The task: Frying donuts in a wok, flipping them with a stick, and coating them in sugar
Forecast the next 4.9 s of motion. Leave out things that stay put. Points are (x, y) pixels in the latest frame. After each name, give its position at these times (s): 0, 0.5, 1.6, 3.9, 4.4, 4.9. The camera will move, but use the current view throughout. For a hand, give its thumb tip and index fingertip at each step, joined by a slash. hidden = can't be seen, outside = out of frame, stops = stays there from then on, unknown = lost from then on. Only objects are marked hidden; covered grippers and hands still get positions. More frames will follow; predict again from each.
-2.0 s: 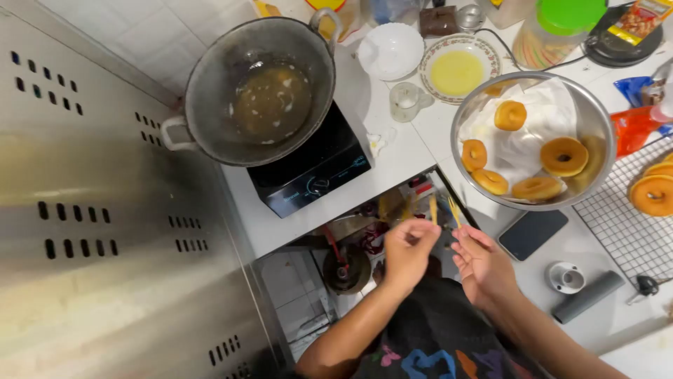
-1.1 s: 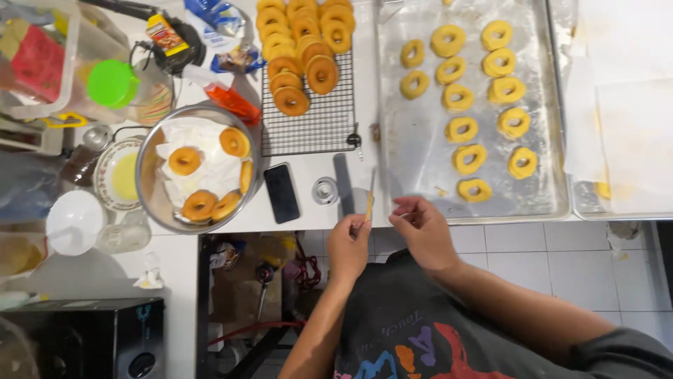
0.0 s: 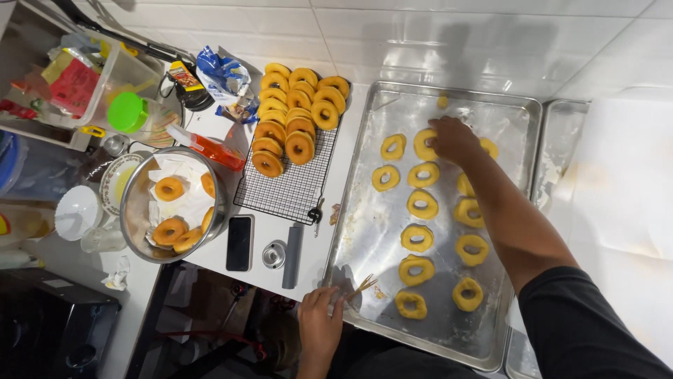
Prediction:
yellow dough ring: (426, 144) (431, 148) (105, 349) hidden hidden hidden
yellow dough ring: (487, 148) (487, 148) (487, 148) (487, 148) (473, 156) (471, 162)
left hand: (341, 299)/(338, 289) (317, 300)/(315, 292) (77, 369)/(69, 357) (178, 340)/(182, 329) (271, 340)/(270, 327) (257, 338)/(257, 326)
right hand: (428, 142)/(430, 122) (435, 147)/(427, 137) (83, 354)/(95, 343) (544, 226)/(568, 223) (476, 158)/(485, 131) (472, 159)/(472, 153)

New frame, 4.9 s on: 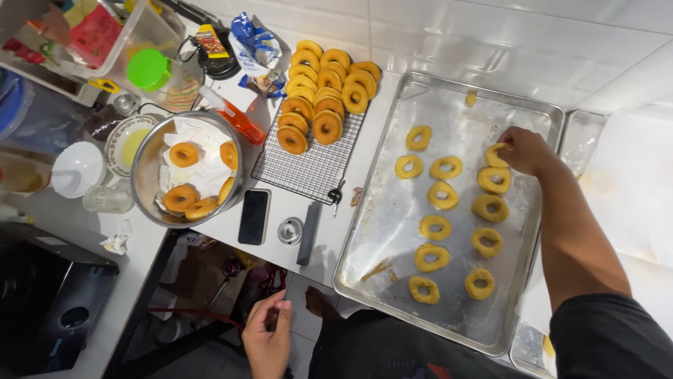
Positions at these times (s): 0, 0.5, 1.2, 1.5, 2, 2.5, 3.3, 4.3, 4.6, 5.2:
yellow dough ring: (498, 155) (319, 227) (88, 341) outside (7, 269) outside stops
yellow dough ring: (494, 179) (494, 179) hidden hidden hidden hidden hidden (487, 181) (503, 183) (287, 238)
left hand: (286, 303)/(285, 292) (270, 283)/(270, 255) (61, 356)/(67, 344) outside outside outside (101, 361)/(93, 355) (336, 303)/(327, 287) (321, 299)/(313, 283) (238, 289)/(237, 272)
right hand: (502, 151)/(500, 147) (321, 230)/(320, 223) (89, 327)/(87, 338) outside outside outside unknown

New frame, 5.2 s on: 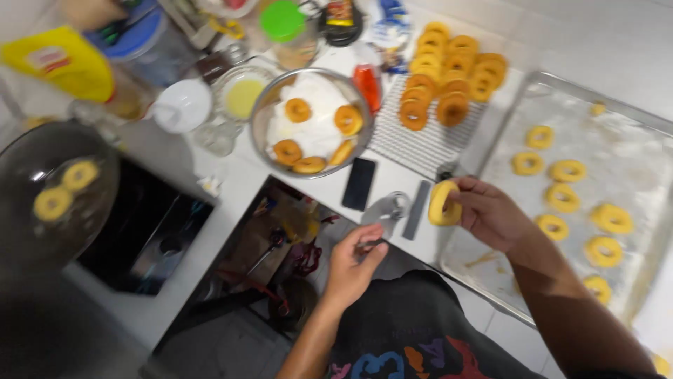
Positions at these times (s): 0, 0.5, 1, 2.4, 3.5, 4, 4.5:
yellow dough ring: (444, 203) (240, 268) (84, 196) (87, 177) stops
yellow dough ring: (612, 219) hidden hidden hidden (598, 218) (610, 217) (379, 241)
left hand: (383, 245)/(378, 229) (220, 274)/(217, 269) (133, 356)/(135, 349) (238, 284)/(234, 276) (492, 288)/(486, 278) (535, 265)/(530, 251) (383, 235)/(379, 233)
right hand: (450, 195)/(442, 188) (233, 262)/(232, 261) (67, 205)/(69, 204) unknown

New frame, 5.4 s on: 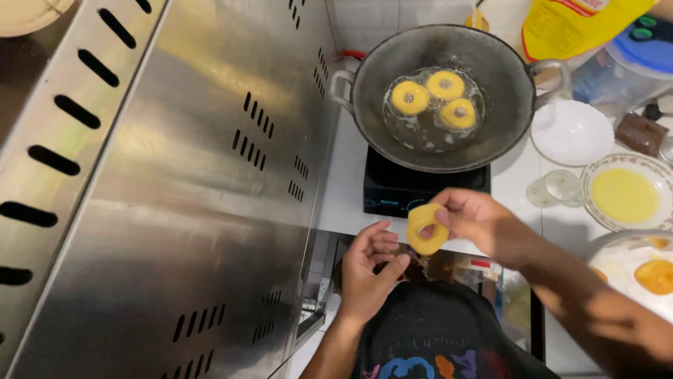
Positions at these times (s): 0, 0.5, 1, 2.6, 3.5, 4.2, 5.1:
yellow dough ring: (427, 228) (412, 139) (430, 135) (450, 124) stops
left hand: (405, 256)/(390, 225) (350, 262)/(341, 250) (341, 277)/(332, 265) (489, 363)/(492, 345) outside outside outside
right hand: (437, 212)/(428, 215) (412, 142)/(414, 142) (420, 125)/(431, 128) unknown

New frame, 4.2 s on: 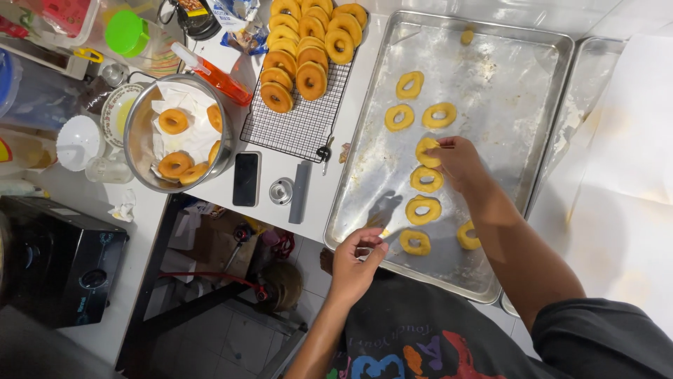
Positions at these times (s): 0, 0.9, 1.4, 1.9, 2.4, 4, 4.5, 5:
yellow dough ring: (429, 152) (240, 255) (87, 313) outside outside (1, 274) stops
left hand: (387, 248)/(381, 233) (232, 259)/(230, 253) (95, 348)/(93, 341) outside/(95, 377) (85, 378)/(88, 377) (165, 356)/(172, 347) unknown
right hand: (424, 150)/(437, 144) (232, 255)/(234, 240) (68, 313)/(83, 305) outside outside outside (263, 268)/(271, 261) (300, 258)/(323, 269)

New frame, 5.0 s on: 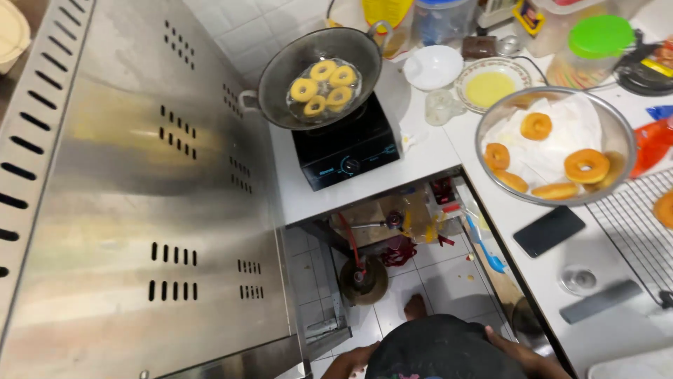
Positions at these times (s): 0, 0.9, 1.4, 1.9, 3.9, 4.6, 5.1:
thin wooden sticks: hidden outside outside outside outside (562, 332) (503, 279)
left hand: (377, 368)/(368, 373) outside outside outside unknown
right hand: (487, 325)/(483, 350) outside outside (610, 330)/(616, 363) outside outside (511, 282)/(511, 284)

